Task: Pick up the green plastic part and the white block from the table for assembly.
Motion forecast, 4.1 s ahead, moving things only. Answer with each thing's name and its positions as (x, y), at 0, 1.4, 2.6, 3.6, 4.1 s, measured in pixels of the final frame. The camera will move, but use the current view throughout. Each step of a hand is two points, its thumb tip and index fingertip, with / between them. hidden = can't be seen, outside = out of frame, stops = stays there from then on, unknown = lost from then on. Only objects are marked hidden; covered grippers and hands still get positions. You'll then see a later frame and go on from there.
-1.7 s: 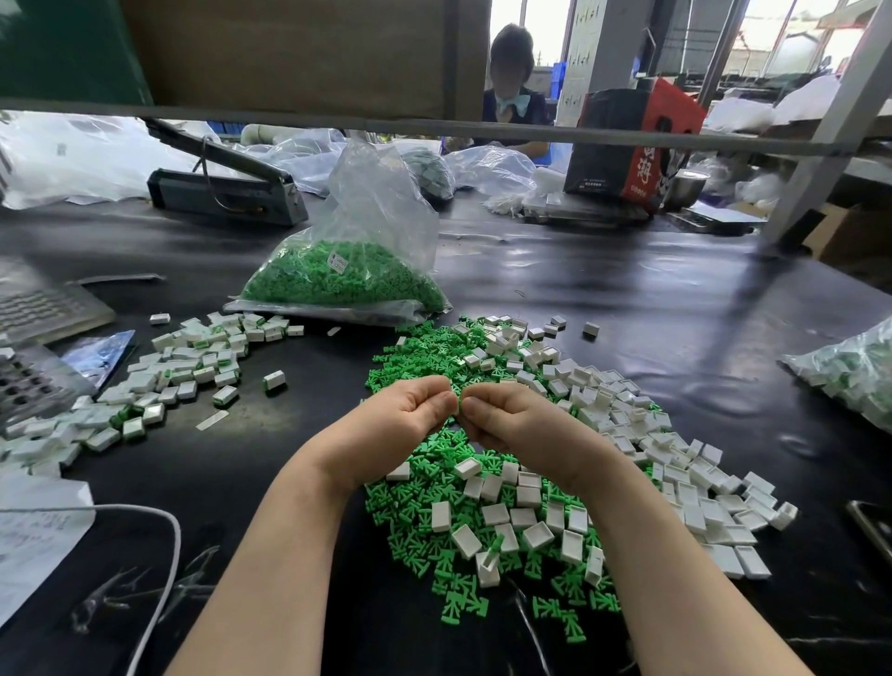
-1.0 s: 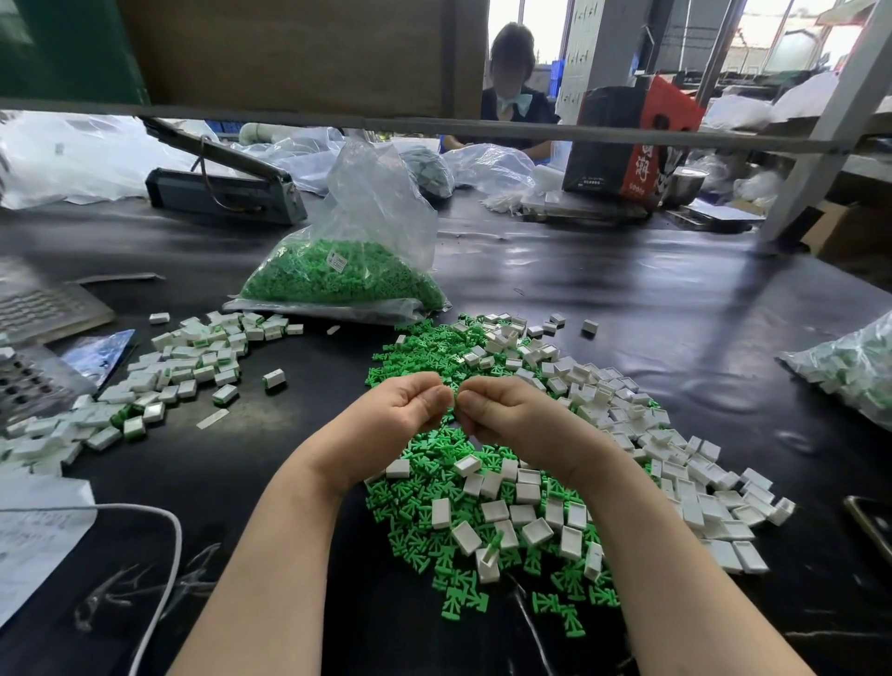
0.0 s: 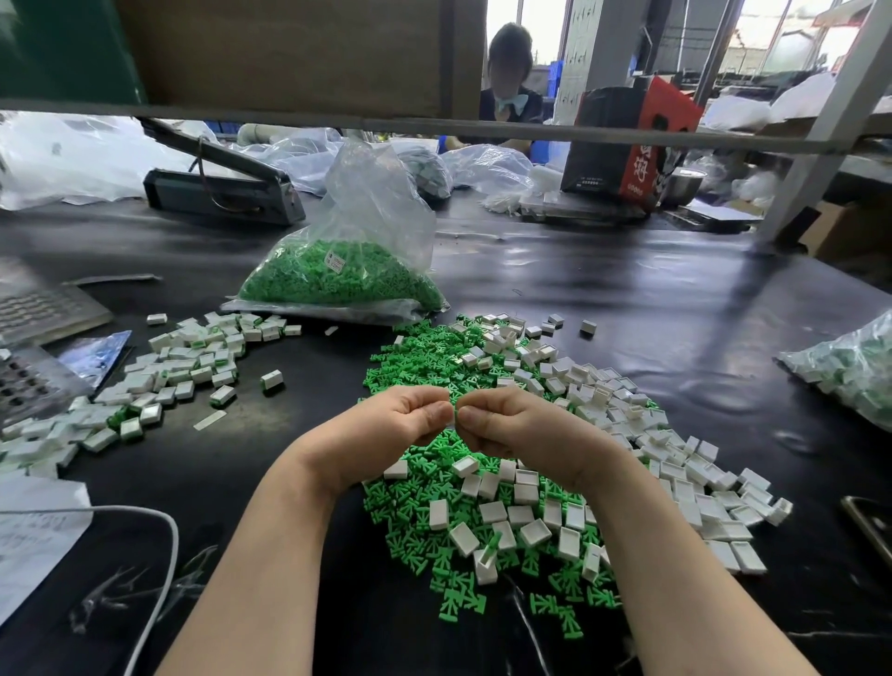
white plastic block: (452, 410) (453, 411) (459, 416) (465, 384) (462, 382)
green plastic clip: hidden (457, 406) (463, 411) (470, 377) (466, 377)
left hand: (459, 407)/(463, 438) (454, 399)/(448, 423) (460, 409)/(457, 435) (463, 379)/(469, 386) (460, 377)/(468, 383)
right hand: (452, 417)/(462, 442) (455, 409)/(471, 436) (459, 408)/(473, 439) (473, 363)/(441, 398) (466, 366)/(437, 396)

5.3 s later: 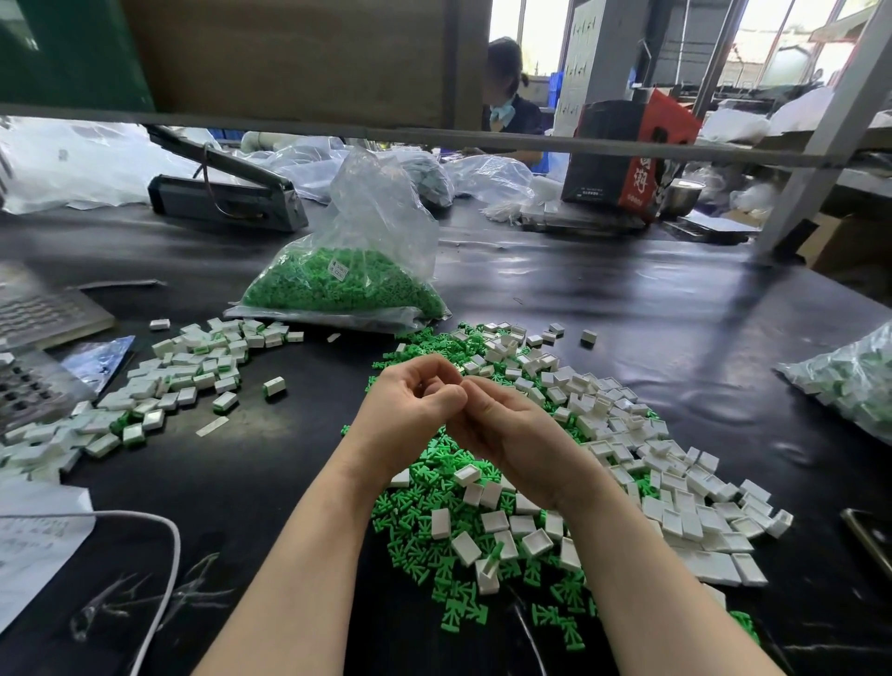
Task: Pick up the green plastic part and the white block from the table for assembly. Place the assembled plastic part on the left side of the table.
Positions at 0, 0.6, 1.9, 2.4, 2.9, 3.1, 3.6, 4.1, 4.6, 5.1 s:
white plastic block: hidden hidden (469, 385) (307, 378) (238, 395) stops
green plastic clip: hidden hidden (475, 376) (303, 382) (279, 390) (269, 393) (240, 403) stops
white plastic block: hidden hidden hidden hidden hidden hidden (526, 389) (483, 377) (462, 370) (447, 356)
left hand: (456, 396)/(453, 402) (457, 397)/(461, 401) (469, 380)/(479, 381) (309, 372)/(318, 377) (233, 393)/(243, 376) (248, 381)/(272, 355) (384, 355)/(407, 350) (488, 390)/(480, 372) (464, 368)/(462, 357) (443, 364)/(445, 351)
right hand: (455, 385)/(427, 399) (455, 383)/(426, 394) (471, 364)/(446, 393) (501, 363)/(482, 395) (533, 386)/(525, 376) (553, 411)/(546, 368) (541, 406)/(520, 379) (478, 383)/(489, 360) (487, 388)/(480, 367) (492, 429)/(488, 420)

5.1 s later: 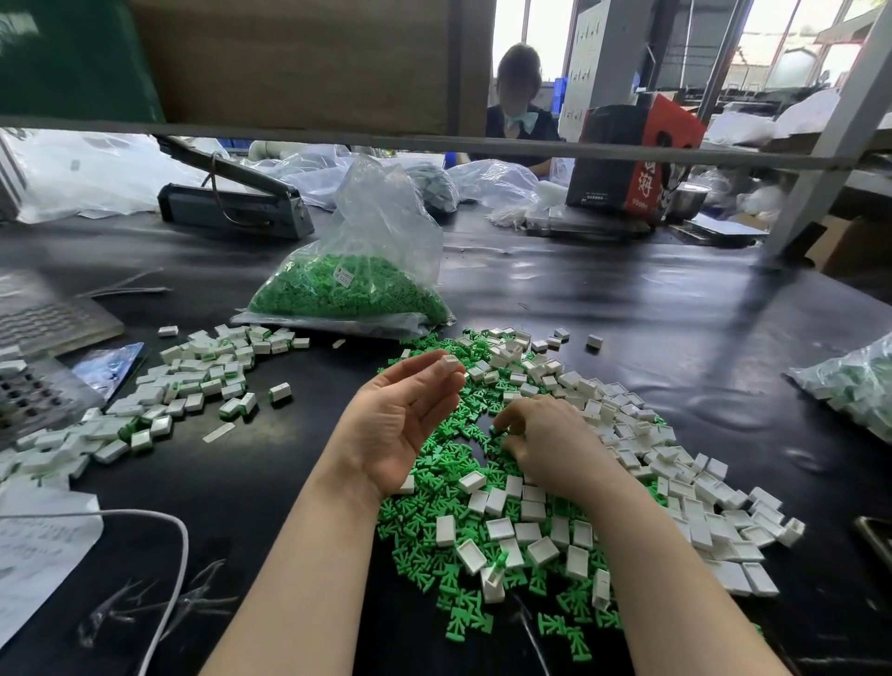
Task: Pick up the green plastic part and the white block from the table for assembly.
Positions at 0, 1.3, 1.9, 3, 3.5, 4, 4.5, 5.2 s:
white plastic block: (452, 362) (457, 371) (468, 373) (468, 375) (469, 394) (471, 409) (470, 410) (474, 382)
green plastic clip: (499, 436) (497, 353) (490, 365) (477, 370) (476, 390) (476, 404) (474, 400) (479, 375)
left hand: (447, 370)/(450, 357) (465, 384)/(452, 363) (471, 380)/(472, 374) (477, 381)/(470, 369) (470, 398)/(469, 392) (466, 412)/(471, 412) (465, 410)/(472, 408) (471, 382)/(476, 380)
right hand: (497, 436)/(492, 426) (501, 363)/(498, 356) (493, 370)/(487, 356) (481, 376)/(481, 366) (483, 387)/(485, 415) (473, 409)/(485, 438) (468, 410)/(484, 442) (484, 357)/(445, 397)

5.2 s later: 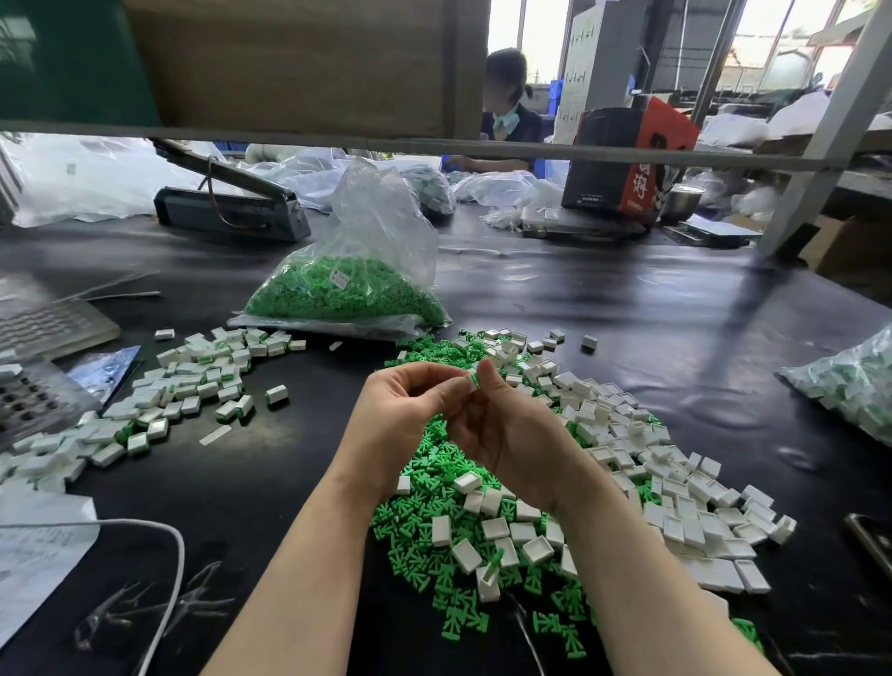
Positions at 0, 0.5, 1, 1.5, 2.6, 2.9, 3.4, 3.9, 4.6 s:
left hand: (466, 383)/(471, 381) (466, 381)/(470, 384) (462, 393)/(463, 392) (459, 392)/(464, 399) (465, 394)/(465, 400) (465, 392)/(465, 401) (465, 393)/(467, 401) (468, 395)/(467, 401) (472, 382)/(476, 378)
right hand: (479, 359)/(440, 398) (476, 359)/(429, 400) (459, 375)/(434, 399) (459, 381)/(432, 401) (457, 384)/(432, 402) (456, 380)/(428, 403) (463, 381)/(436, 401) (460, 383)/(435, 400) (484, 359)/(450, 400)

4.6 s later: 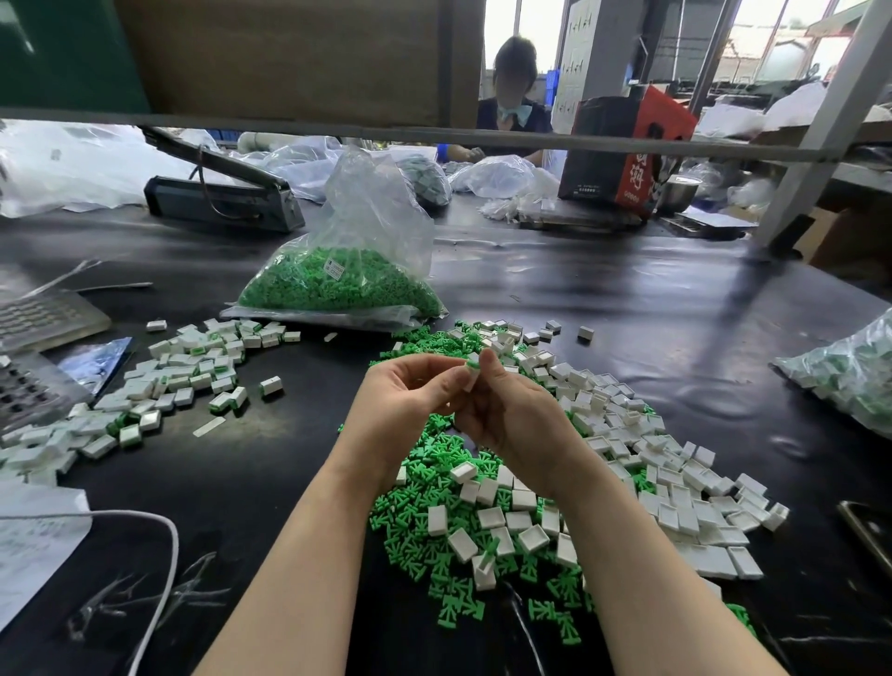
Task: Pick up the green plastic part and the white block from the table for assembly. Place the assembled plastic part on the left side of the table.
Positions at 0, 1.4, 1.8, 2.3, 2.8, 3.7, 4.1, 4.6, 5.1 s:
white plastic block: (471, 376) (285, 374) (228, 398) (215, 392) stops
white plastic block: hidden hidden hidden (557, 373) (457, 382) (417, 356) (429, 367) (445, 371) (452, 363)
green plastic clip: hidden hidden hidden hidden hidden (457, 426) (470, 372) (464, 366) (468, 364)
left hand: (468, 371)/(472, 368) (293, 377)/(303, 371) (221, 377)/(260, 358) (392, 363)/(404, 356) (461, 381)/(467, 380) (427, 354)/(424, 344) (428, 365)/(434, 362) (460, 378)/(452, 368) (460, 369)/(461, 351)
right hand: (480, 349)/(446, 390) (546, 387)/(550, 390) (569, 402)/(573, 381) (565, 393)/(556, 377) (452, 392)/(454, 347) (457, 427)/(456, 414) (474, 375)/(473, 367) (475, 357)/(471, 357) (472, 364)/(475, 358)

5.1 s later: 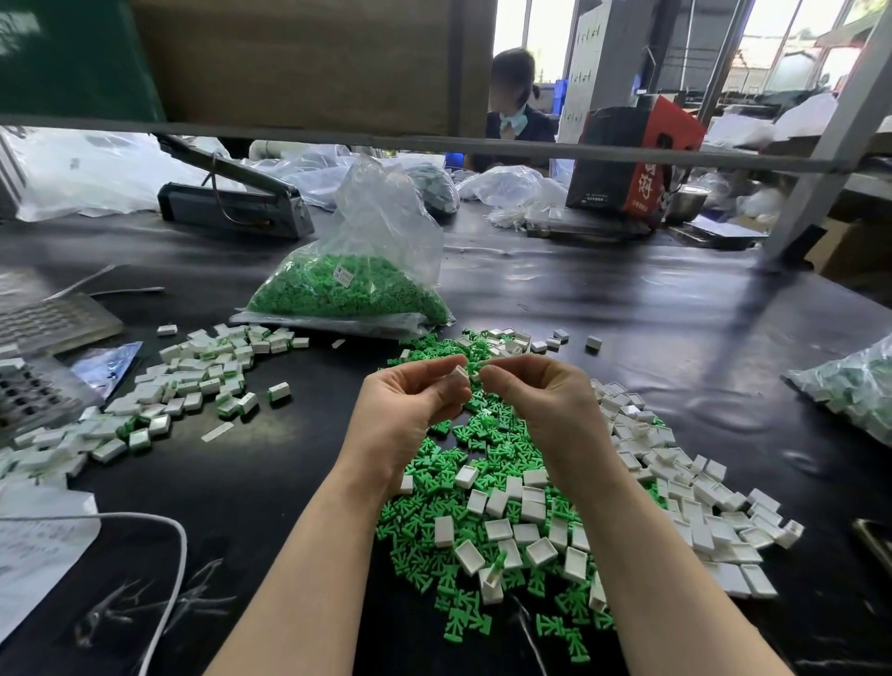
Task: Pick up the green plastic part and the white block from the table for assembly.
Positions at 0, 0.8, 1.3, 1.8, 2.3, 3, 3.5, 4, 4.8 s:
white plastic block: (460, 372) (463, 386) (468, 401) (467, 413) (466, 405) (466, 423) (460, 421) (460, 429) (463, 420)
green plastic clip: (477, 374) (471, 384) (473, 397) (473, 406) (471, 399) (469, 418) (464, 417) (463, 423) (469, 415)
left hand: (468, 378)/(469, 360) (464, 389)/(466, 380) (465, 402)/(473, 395) (462, 417)/(476, 410) (465, 404)/(463, 397) (468, 425)/(465, 445) (466, 416)/(457, 437) (463, 427)/(455, 446) (467, 417)/(464, 434)
right hand: (480, 374)/(484, 368) (475, 385)/(476, 395) (471, 405)/(482, 431) (470, 420)/(472, 447) (472, 404)/(483, 439) (467, 428)/(481, 460) (465, 419)/(465, 456) (459, 432)/(461, 459) (467, 421)/(488, 449)

